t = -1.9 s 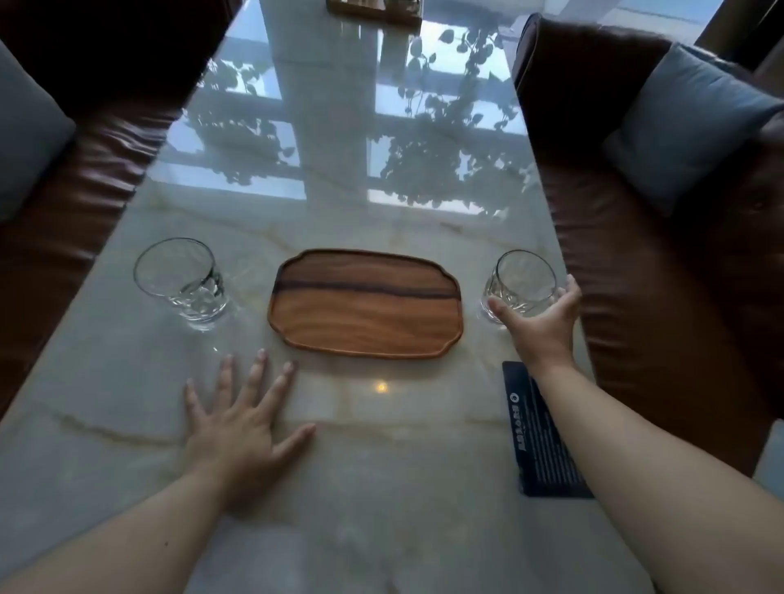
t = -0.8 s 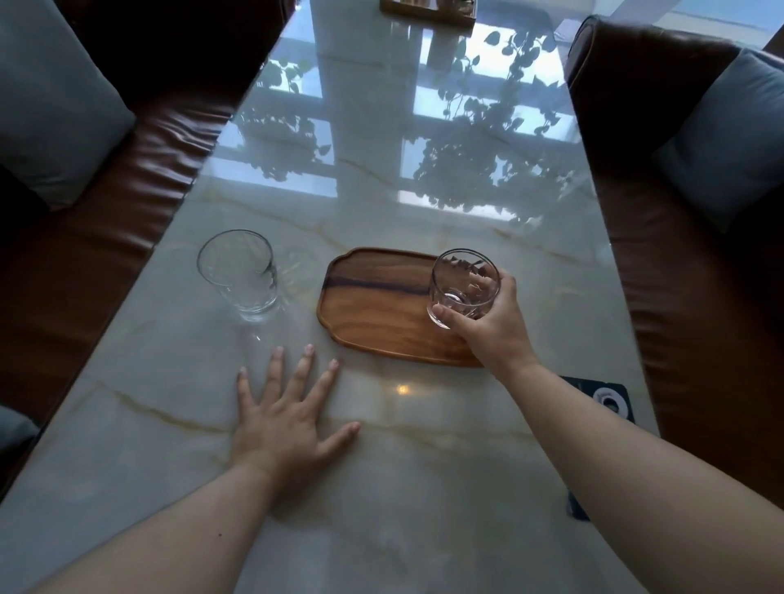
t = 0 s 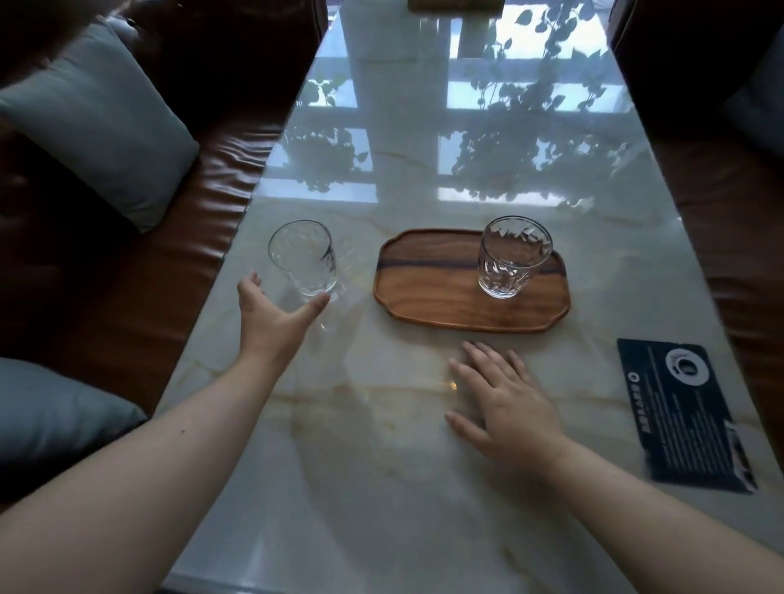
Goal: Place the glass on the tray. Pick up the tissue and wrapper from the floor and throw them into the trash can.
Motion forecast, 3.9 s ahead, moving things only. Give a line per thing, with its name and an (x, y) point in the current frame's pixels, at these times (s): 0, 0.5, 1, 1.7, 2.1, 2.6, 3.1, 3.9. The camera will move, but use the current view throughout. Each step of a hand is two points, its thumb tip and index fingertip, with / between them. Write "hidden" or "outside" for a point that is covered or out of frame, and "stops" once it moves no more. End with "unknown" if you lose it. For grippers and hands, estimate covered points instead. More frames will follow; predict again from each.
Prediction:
clear drinking glass: (305, 258) (315, 248) (426, 247) (423, 248) (424, 253) (424, 253) (424, 253) hidden
left hand: (326, 295)/(258, 273) (346, 258)/(284, 231) (450, 274)/(407, 217) (450, 275)/(385, 217) (370, 381)/(349, 305) outside/(246, 558) outside outside
right hand: (447, 412)/(452, 359) (445, 411)/(450, 357) (444, 411)/(450, 356) (445, 411)/(453, 357) (450, 421)/(460, 363) outside outside outside

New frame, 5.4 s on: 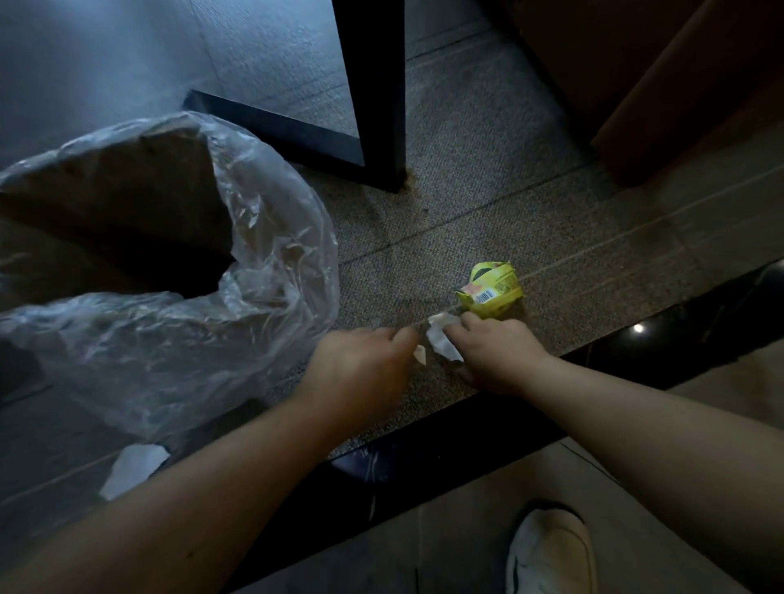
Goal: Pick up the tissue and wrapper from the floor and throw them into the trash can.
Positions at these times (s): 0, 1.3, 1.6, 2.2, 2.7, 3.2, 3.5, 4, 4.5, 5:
yellow wrapper: (490, 289) (512, 355) (522, 370) (372, 179) (169, 254) hidden hidden hidden hidden hidden
white tissue piece: (445, 339) (480, 341) (480, 344) (287, 93) (42, 170) hidden hidden hidden hidden hidden
small white tissue scrap: (419, 354) (428, 325) (427, 320) (181, 112) (76, 248) hidden hidden hidden hidden hidden
large white tissue piece: (132, 469) (132, 469) (132, 469) (132, 469) (132, 469) (132, 469) (132, 469) (132, 469) (147, 468) (35, 503)
left hand: (403, 362)/(396, 357) (424, 324)/(411, 324) (425, 319)/(411, 320) (167, 112)/(169, 124) (64, 248)/(54, 226) (23, 291)/outside outside (30, 504)/(28, 482) (127, 485)/(118, 461) (13, 509)/(9, 506)
right hand: (455, 366)/(449, 326) (498, 338)/(509, 330) (497, 351)/(505, 338) (338, 78)/(358, 93) (96, 151)/(127, 167) (85, 238)/(76, 179) outside outside (144, 421)/(150, 397) (139, 417)/(138, 394)

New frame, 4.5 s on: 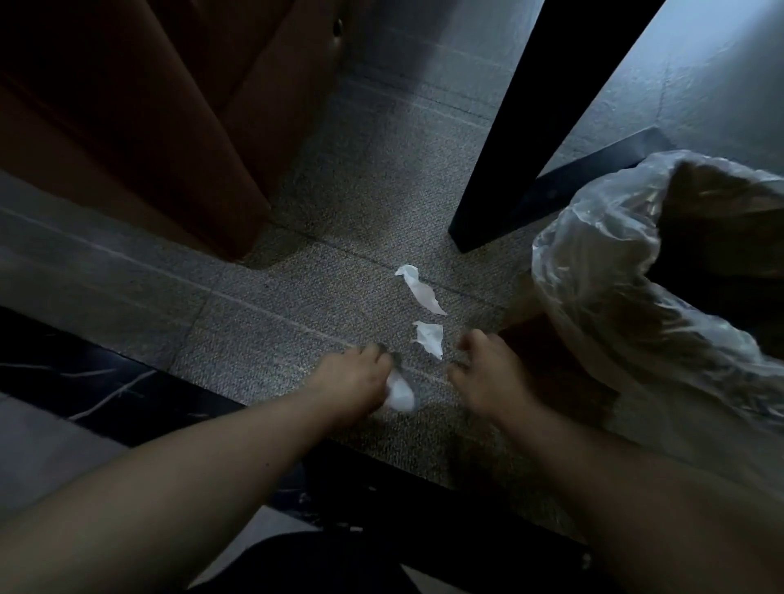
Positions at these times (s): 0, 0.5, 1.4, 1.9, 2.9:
large white tissue piece: (398, 391) (366, 369) hidden hidden hidden
small white tissue scrap: (429, 338) (422, 336) (463, 398) (430, 296) hidden
twisted white tissue strip: (420, 289) (420, 289) (420, 316) (412, 233) (709, 284)
left hand: (381, 393)/(381, 364) (355, 362)/(350, 356) (410, 306)/(412, 303) (421, 220)/(402, 214) outside/(772, 249)
right hand: (448, 363)/(459, 346) (425, 346)/(432, 325) (456, 387)/(471, 398) (460, 293)/(459, 284) outside

